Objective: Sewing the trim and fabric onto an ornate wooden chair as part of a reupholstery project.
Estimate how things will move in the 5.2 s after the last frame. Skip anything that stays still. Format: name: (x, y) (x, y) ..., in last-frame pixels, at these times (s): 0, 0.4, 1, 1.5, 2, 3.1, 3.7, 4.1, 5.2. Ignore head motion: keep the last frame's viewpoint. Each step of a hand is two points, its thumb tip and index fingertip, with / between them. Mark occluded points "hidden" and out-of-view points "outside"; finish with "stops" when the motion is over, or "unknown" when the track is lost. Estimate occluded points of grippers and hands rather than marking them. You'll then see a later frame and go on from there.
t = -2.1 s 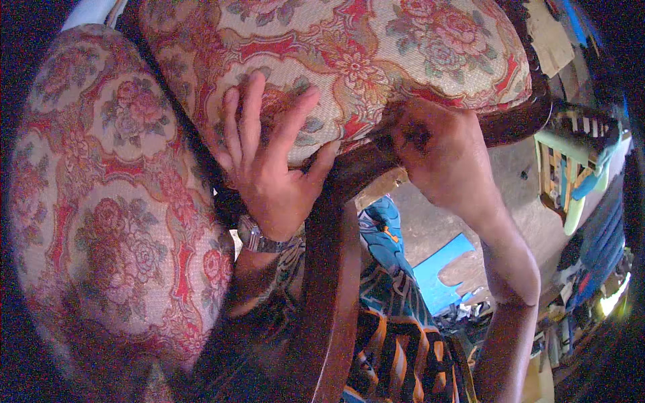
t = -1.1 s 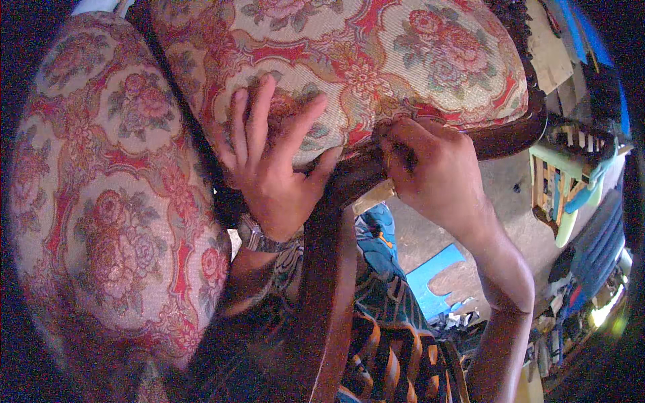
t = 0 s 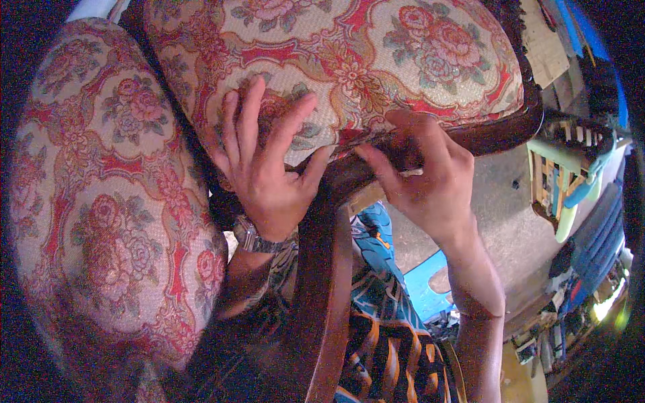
sewing needle with tan thread: (365, 142) (376, 134) (379, 159) (336, 145) (332, 172) hidden hidden hidden hidden
left hand: (321, 145)/(314, 98) (323, 145)/(316, 98) (329, 147)/(320, 99) (315, 141)/(313, 95) (327, 141)/(315, 93) (345, 129)/(352, 114) (330, 132)/(329, 103) (334, 148)/(323, 128) (424, 209)/(446, 134)
right hand: (382, 142)/(392, 127) (392, 143)/(394, 134) (372, 196)/(374, 181) (334, 167)/(347, 159) (334, 188)/(341, 177) unknown

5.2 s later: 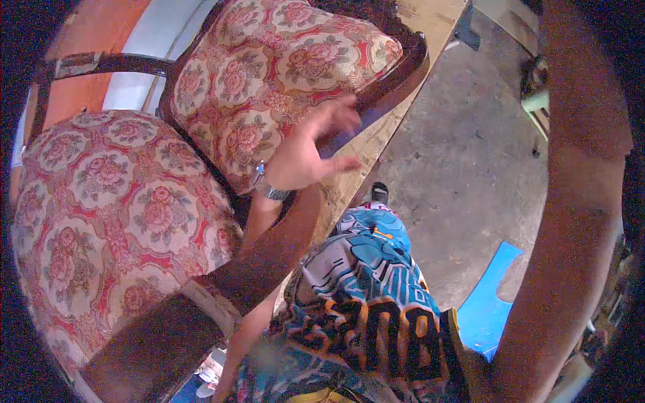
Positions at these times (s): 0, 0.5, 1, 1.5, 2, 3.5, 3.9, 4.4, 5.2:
sewing needle with tan thread: hidden hidden hidden (499, 110) (458, 123) (315, 171) (307, 173) (320, 121) (314, 117)
left hand: (350, 156)/(335, 102) (267, 168)/(258, 182) (262, 185)/(254, 209) (278, 191)/(270, 200) (226, 173)/(232, 190) (298, 172)/(272, 194) (294, 152)/(274, 169) (289, 143)/(259, 159) (286, 141)/(253, 150)

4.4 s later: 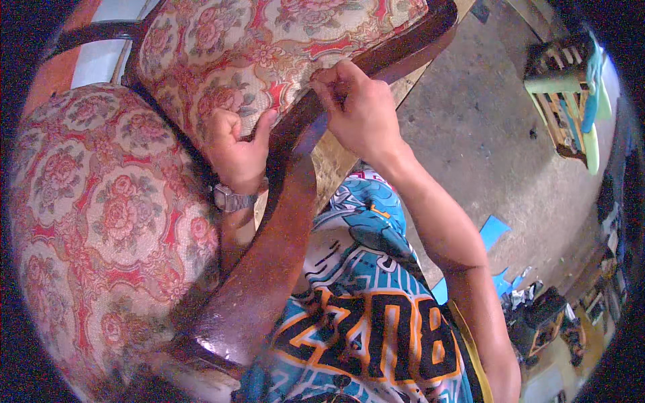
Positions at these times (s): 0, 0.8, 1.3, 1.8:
left hand: (274, 110)/(237, 132) (271, 109)/(232, 121) stops
right hand: (321, 88)/(332, 84) (307, 94)/(314, 94) (308, 94)/(313, 90) (307, 91)/(314, 87)

